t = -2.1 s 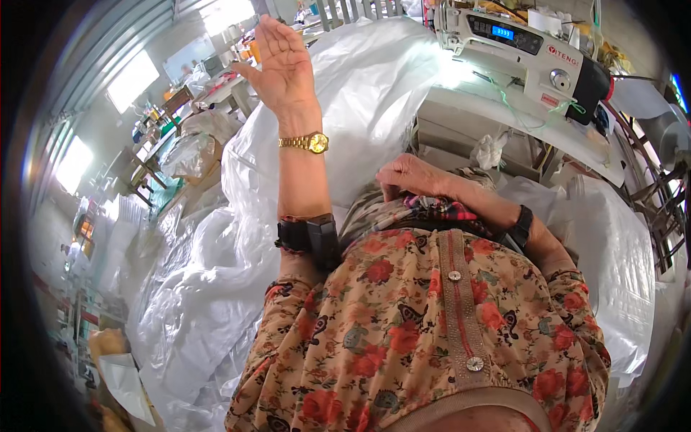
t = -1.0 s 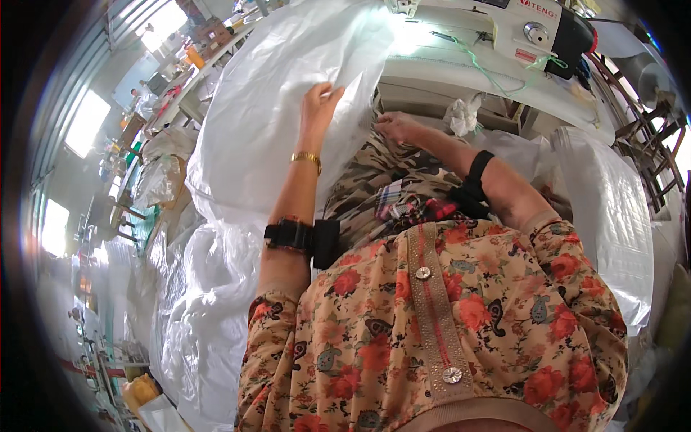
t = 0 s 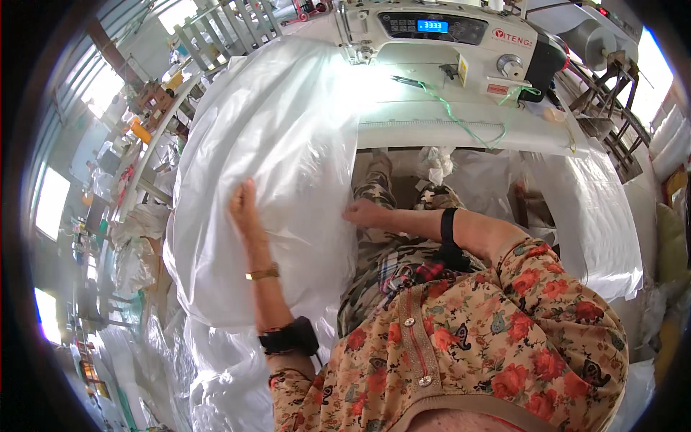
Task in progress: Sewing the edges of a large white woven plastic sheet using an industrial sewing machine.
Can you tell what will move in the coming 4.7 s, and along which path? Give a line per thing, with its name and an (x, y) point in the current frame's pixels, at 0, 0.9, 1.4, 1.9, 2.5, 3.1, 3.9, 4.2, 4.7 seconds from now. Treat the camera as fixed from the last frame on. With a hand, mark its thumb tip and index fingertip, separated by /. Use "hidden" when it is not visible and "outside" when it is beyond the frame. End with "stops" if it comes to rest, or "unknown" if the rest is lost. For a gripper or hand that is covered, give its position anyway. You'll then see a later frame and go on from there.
large white woven plastic sheet: (270, 178) (259, 167) (254, 154) (295, 129) (289, 136) (280, 169) (282, 146) (265, 171) (268, 223)
left hand: (246, 178)/(250, 201) (258, 200)/(259, 208) (238, 107)/(236, 107) (275, 120)/(260, 117) (277, 120)/(262, 119) (290, 108)/(278, 107) (290, 116)/(280, 113) (258, 137)/(238, 125) (306, 295)/(259, 288)
right hand: (339, 218)/(347, 224) (361, 182)/(357, 190) (356, 170)/(348, 161) (350, 162)/(336, 148) (347, 158)/(335, 141) (351, 122)/(346, 114) (354, 128)/(348, 119) (345, 134)/(340, 128) (344, 140)/(331, 131)

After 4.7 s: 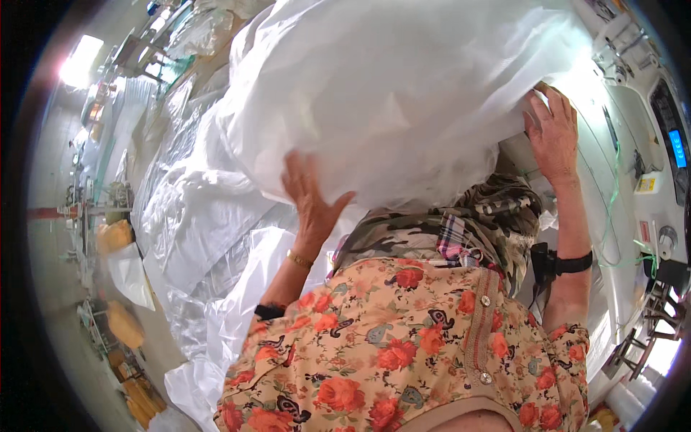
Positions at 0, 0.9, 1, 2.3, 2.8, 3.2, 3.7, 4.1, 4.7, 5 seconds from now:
large white woven plastic sheet: (389, 103) (373, 9) (372, 9) (428, 14) (414, 2) (394, 13) (423, 21) (412, 37) (382, 39) (420, 36)
right hand: (535, 116)/(534, 95) (489, 148)/(488, 137) (470, 164)/(471, 148) (496, 159)/(491, 114) (491, 162)/(494, 150) (456, 138)/(464, 135) (477, 215)/(479, 208) (494, 178)/(487, 167) (475, 138)/(462, 136) (491, 136)/(467, 129)

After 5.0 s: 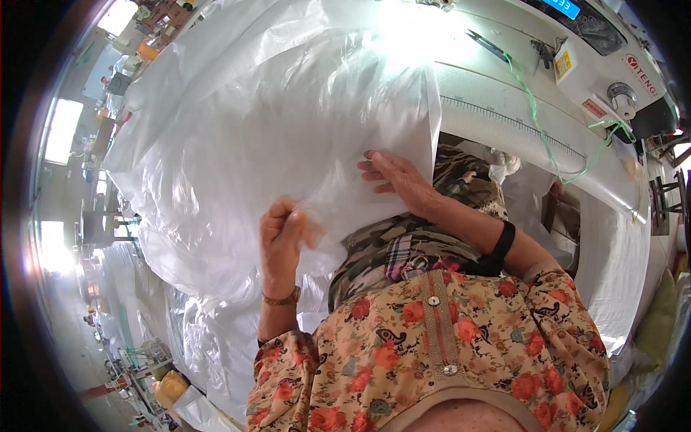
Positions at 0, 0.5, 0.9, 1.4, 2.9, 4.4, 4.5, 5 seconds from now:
large white woven plastic sheet: (270, 135) (264, 157) (264, 164) (240, 120) (275, 139) (261, 129) (264, 133) (262, 156)
left hand: (302, 209)/(305, 217) (149, 350)/(144, 346) (150, 325)/(141, 329) (323, 187)/(291, 157) (304, 165)/(301, 170) (329, 155)/(332, 160) (348, 165)/(350, 169) (403, 192)/(408, 191)
right hand: (373, 157)/(365, 159) (364, 143)/(356, 147) (354, 169)/(346, 170) (373, 127)/(358, 130) (375, 218)/(372, 224) (401, 184)/(406, 172) (407, 198)/(413, 188) (394, 249)/(400, 239)

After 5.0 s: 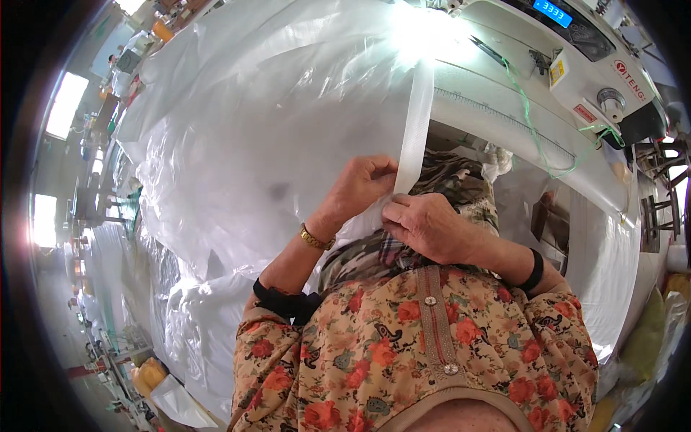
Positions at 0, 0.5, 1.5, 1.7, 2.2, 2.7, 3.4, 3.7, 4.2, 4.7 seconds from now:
large white woven plastic sheet: (270, 130) (265, 126) (255, 126) (262, 123) (278, 100) (276, 90) (254, 90) (263, 95) (258, 104) (260, 99)
left hand: (399, 177)/(404, 178) (365, 164)/(365, 167) (377, 180)/(376, 175) (381, 191)/(386, 172) (384, 190)/(389, 164) (377, 165)/(388, 148) (401, 65)/(398, 61) (361, 138)/(339, 104) (289, 105)/(274, 78) (296, 131)/(280, 95)
right hand: (387, 229)/(393, 220) (397, 175)/(394, 157) (406, 67)/(410, 61) (414, 60)/(421, 52) (409, 72)/(422, 60) (394, 92)/(412, 47) (413, 70)/(405, 43) (426, 59)/(422, 36) (337, 154)/(337, 144) (332, 148)/(334, 141)

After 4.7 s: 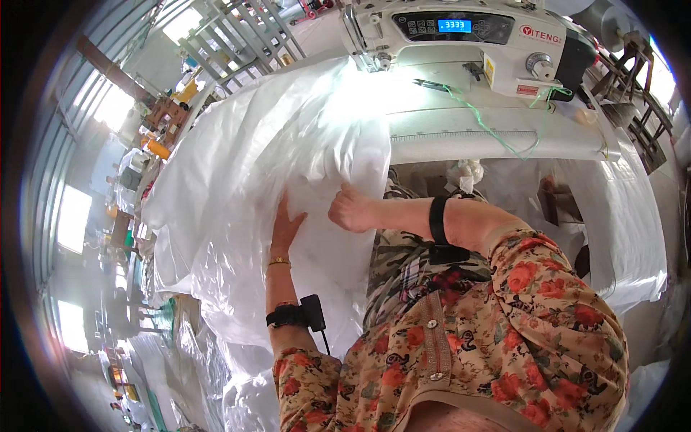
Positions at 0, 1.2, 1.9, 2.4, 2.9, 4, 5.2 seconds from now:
large white woven plastic sheet: (270, 194) (270, 216) (273, 222) (287, 240) (294, 247) (306, 193) (298, 208)
left hand: (307, 215)/(285, 188) (297, 222)/(282, 191) (335, 241)/(325, 225) (330, 264)/(331, 248) (346, 291)/(346, 284) (331, 222)/(335, 202) (372, 231)/(378, 239)
right hand: (342, 219)/(342, 214) (341, 216)/(343, 219) (355, 231)/(357, 221) (405, 263)/(408, 259) (422, 204)/(418, 204) (365, 119)/(365, 124) (436, 230)/(444, 234)

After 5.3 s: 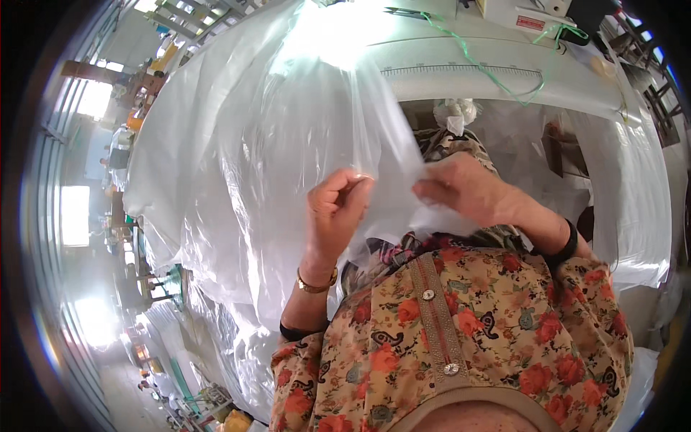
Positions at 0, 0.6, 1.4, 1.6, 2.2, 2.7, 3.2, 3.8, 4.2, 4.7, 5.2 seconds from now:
large white woven plastic sheet: (270, 157) (270, 142) (253, 141) (247, 162) (259, 168) (245, 137) (224, 147) (238, 138) (230, 128) (241, 116) (241, 118)
left hand: (363, 182)/(369, 190) (347, 195)/(348, 200) (371, 212)/(371, 210) (378, 206)/(377, 199) (381, 216)/(382, 190) (362, 174)/(372, 163) (344, 75)/(350, 77) (312, 199)/(308, 184) (378, 198)/(374, 179) (348, 111)/(347, 90) (368, 98)/(361, 87)
right hand: (419, 194)/(431, 195) (374, 260)/(387, 245) (385, 176)/(380, 170) (375, 94)/(365, 93) (362, 43)/(363, 33) (357, 59)/(369, 43) (356, 69)/(356, 42) (382, 103)/(378, 91) (379, 103)/(373, 92) (372, 94)/(374, 92) (375, 100)/(373, 106)

